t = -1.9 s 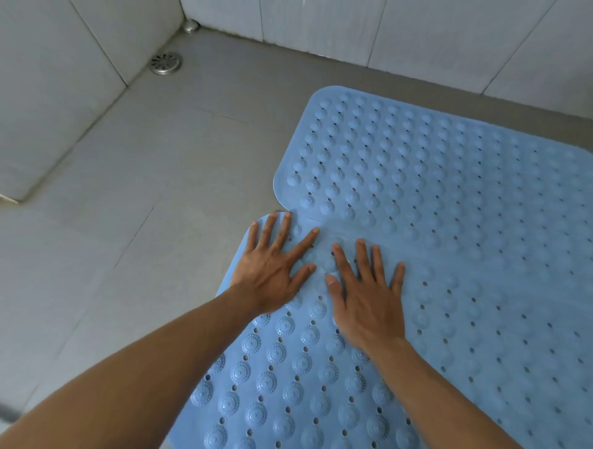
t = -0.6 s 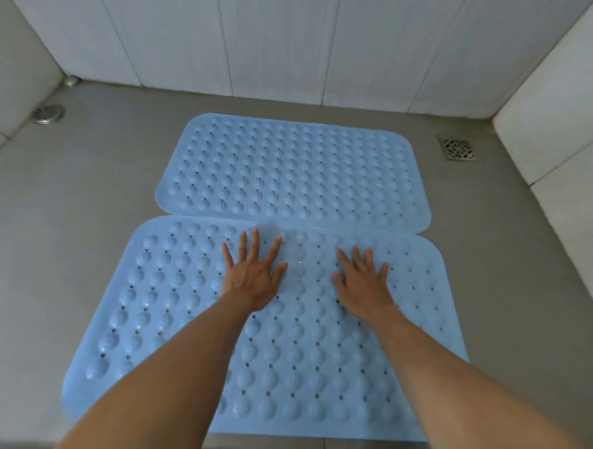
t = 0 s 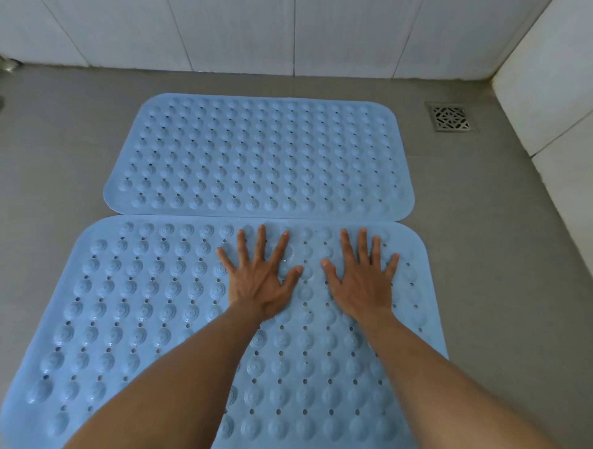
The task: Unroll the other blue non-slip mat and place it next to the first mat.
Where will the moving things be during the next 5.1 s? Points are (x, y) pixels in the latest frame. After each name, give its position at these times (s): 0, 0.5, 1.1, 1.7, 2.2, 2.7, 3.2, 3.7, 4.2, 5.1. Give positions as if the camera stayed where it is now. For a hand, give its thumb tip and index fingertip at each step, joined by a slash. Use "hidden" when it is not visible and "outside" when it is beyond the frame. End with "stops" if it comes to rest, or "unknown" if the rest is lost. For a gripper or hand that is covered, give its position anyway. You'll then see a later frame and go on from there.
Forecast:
left hand: (299, 264)/(283, 229) (301, 264)/(283, 228) (220, 304)/(207, 266) (124, 353)/(104, 312) (126, 356)/(107, 311) (223, 357)/(205, 310) (323, 363)/(305, 312) (322, 363)/(304, 312) (301, 314)/(282, 264) unknown
right hand: (327, 260)/(349, 230) (331, 258)/(346, 230) (286, 282)/(312, 254) (146, 364)/(181, 311) (148, 364)/(181, 311) (279, 362)/(297, 314) (336, 362)/(354, 320) (350, 351)/(350, 316) (335, 315)/(346, 278) unknown

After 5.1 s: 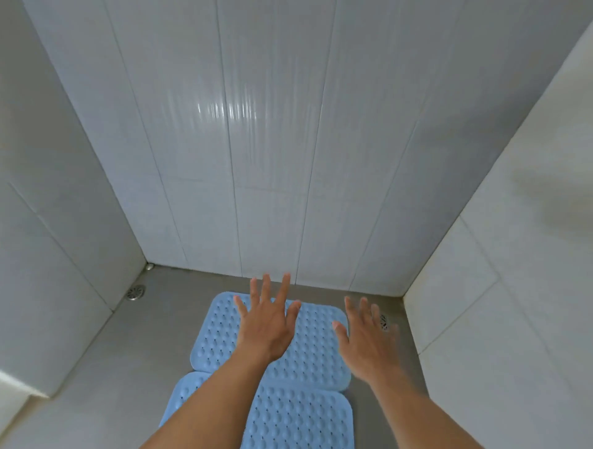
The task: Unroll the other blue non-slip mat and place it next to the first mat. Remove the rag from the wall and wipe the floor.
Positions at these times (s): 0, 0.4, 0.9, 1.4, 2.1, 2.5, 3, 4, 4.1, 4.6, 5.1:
black and grey plaid rag: hidden outside outside outside outside outside (576, 52) (296, 137) (288, 146) (262, 212) (248, 274)
left hand: (296, 299)/(285, 270) (446, 30)/outside outside outside outside outside outside (265, 84)/(267, 86) (258, 98)/(260, 99) (240, 183)/(241, 184) (231, 258)/(231, 259)
right hand: (338, 319)/(350, 294) (495, 105)/(500, 89) outside outside outside outside outside (334, 99)/(331, 101) (324, 112)/(321, 115) (287, 193)/(287, 196) (265, 264)/(265, 265)

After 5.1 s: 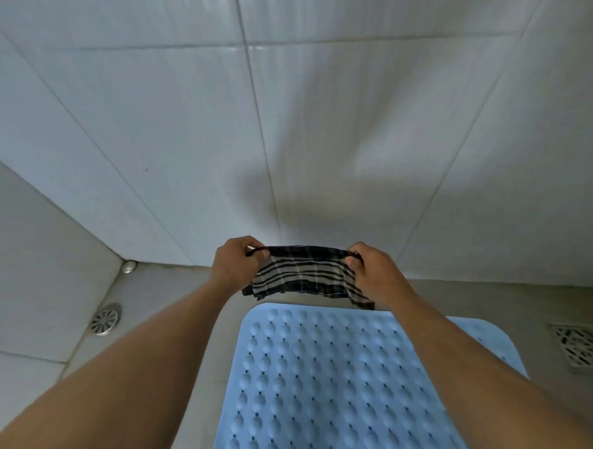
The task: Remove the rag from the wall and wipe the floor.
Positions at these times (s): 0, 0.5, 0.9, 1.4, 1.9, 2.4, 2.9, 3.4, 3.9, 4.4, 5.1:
black and grey plaid rag: (304, 272) (290, 304) (292, 297) (303, 294) (341, 293) (374, 296) (403, 299) (441, 299) (485, 305) (486, 305) (546, 345)
left hand: (266, 249)/(266, 252) (259, 284)/(258, 280) (283, 298)/(280, 282) (296, 296)/(288, 276) (336, 295)/(325, 275) (369, 297)/(357, 277) (399, 301)/(386, 280) (438, 304)/(424, 282) (483, 311)/(471, 287) (482, 311)/(470, 287) (535, 343)/(542, 319)
right hand: (349, 255)/(347, 258) (322, 284)/(322, 283) (299, 300)/(305, 285) (308, 299)/(316, 277) (349, 296)/(354, 276) (385, 299)/(388, 279) (414, 302)/(418, 282) (455, 303)/(459, 283) (501, 310)/(508, 291) (500, 309)/(508, 291) (557, 359)/(582, 352)

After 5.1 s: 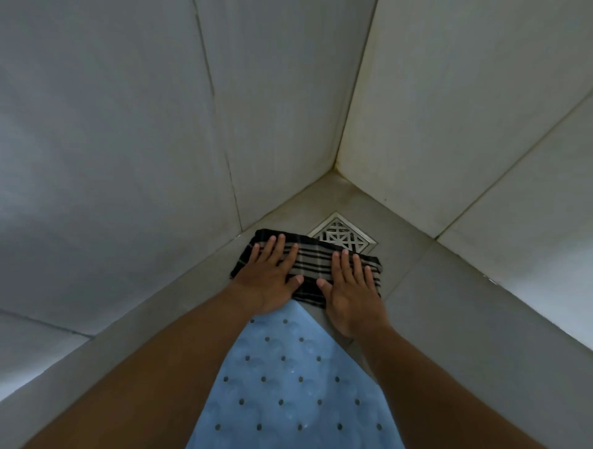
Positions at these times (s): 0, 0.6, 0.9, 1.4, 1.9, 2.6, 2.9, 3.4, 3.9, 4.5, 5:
black and grey plaid rag: (310, 268) (350, 280) (351, 277) (362, 282) (380, 293) (392, 297) (391, 296) (397, 301) (447, 333) (537, 407) (561, 428)
left hand: (301, 274)/(295, 241) (342, 281)/(336, 251) (345, 279)/(335, 249) (355, 286)/(338, 254) (380, 300)/(350, 275) (385, 304)/(358, 280) (384, 303)/(356, 281) (393, 311)/(364, 291) (445, 345)/(413, 322) (547, 428)/(503, 402) (570, 448)/(524, 419)
right hand: (323, 277)/(337, 250) (363, 289)/(375, 261) (363, 286)/(374, 259) (376, 288)/(373, 258) (396, 289)/(381, 262) (408, 294)/(388, 262) (407, 295)/(387, 262) (414, 298)/(392, 269) (466, 330)/(439, 300) (554, 400)/(517, 362) (578, 419)/(542, 380)

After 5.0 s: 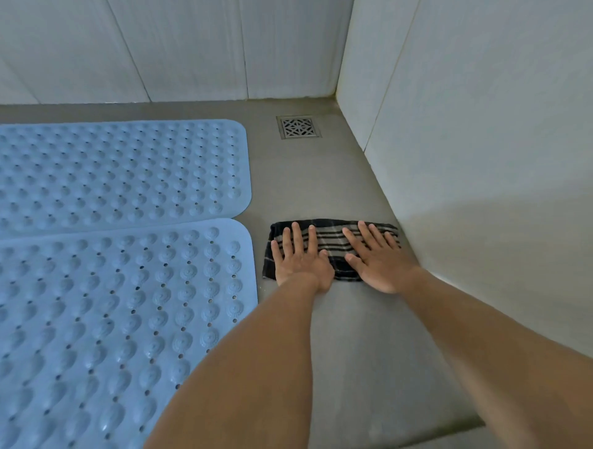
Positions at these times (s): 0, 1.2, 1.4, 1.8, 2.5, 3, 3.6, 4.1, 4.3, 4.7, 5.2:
black and grey plaid rag: (332, 249) (348, 328) (347, 330) (350, 351) (352, 372) outside outside outside outside outside outside
left hand: (321, 248)/(308, 223) (336, 336)/(318, 300) (337, 337)/(319, 301) (339, 359)/(320, 319) (346, 415)/(329, 348) outside outside outside outside outside outside
right hand: (348, 253)/(346, 227) (365, 337)/(365, 299) (364, 337)/(359, 301) (366, 371)/(363, 319) (382, 384)/(369, 348) (390, 438)/outside outside outside outside outside outside

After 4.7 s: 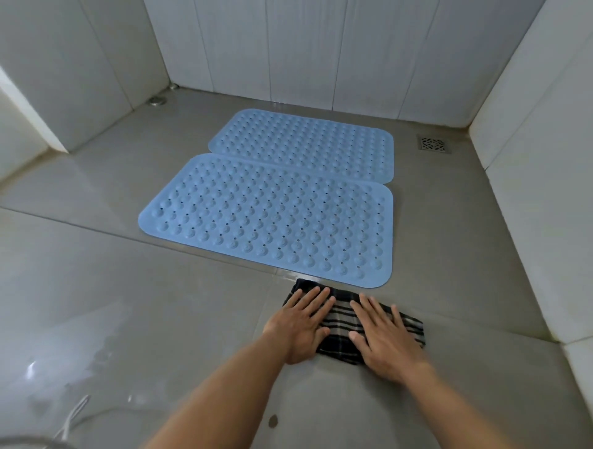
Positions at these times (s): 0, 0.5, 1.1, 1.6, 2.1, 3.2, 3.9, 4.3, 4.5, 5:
black and grey plaid rag: (345, 323) (288, 303) (216, 278) (167, 264) (130, 250) (93, 209) (95, 203) (107, 186) (121, 175) (133, 164)
left hand: (329, 325)/(332, 294) (273, 308)/(277, 277) (198, 282)/(209, 255) (147, 267)/(161, 240) (111, 248)/(127, 229) (78, 206)/(87, 189) (81, 195)/(88, 188) (96, 180)/(105, 170) (112, 171)/(116, 159) (126, 159)/(131, 148)
right hand: (352, 327)/(355, 296) (293, 313)/(298, 282) (218, 295)/(226, 265) (168, 277)/(175, 253) (132, 264)/(140, 240) (98, 219)/(111, 202) (103, 218)/(117, 192) (112, 190)/(130, 178) (126, 180)/(141, 167) (139, 169)/(152, 157)

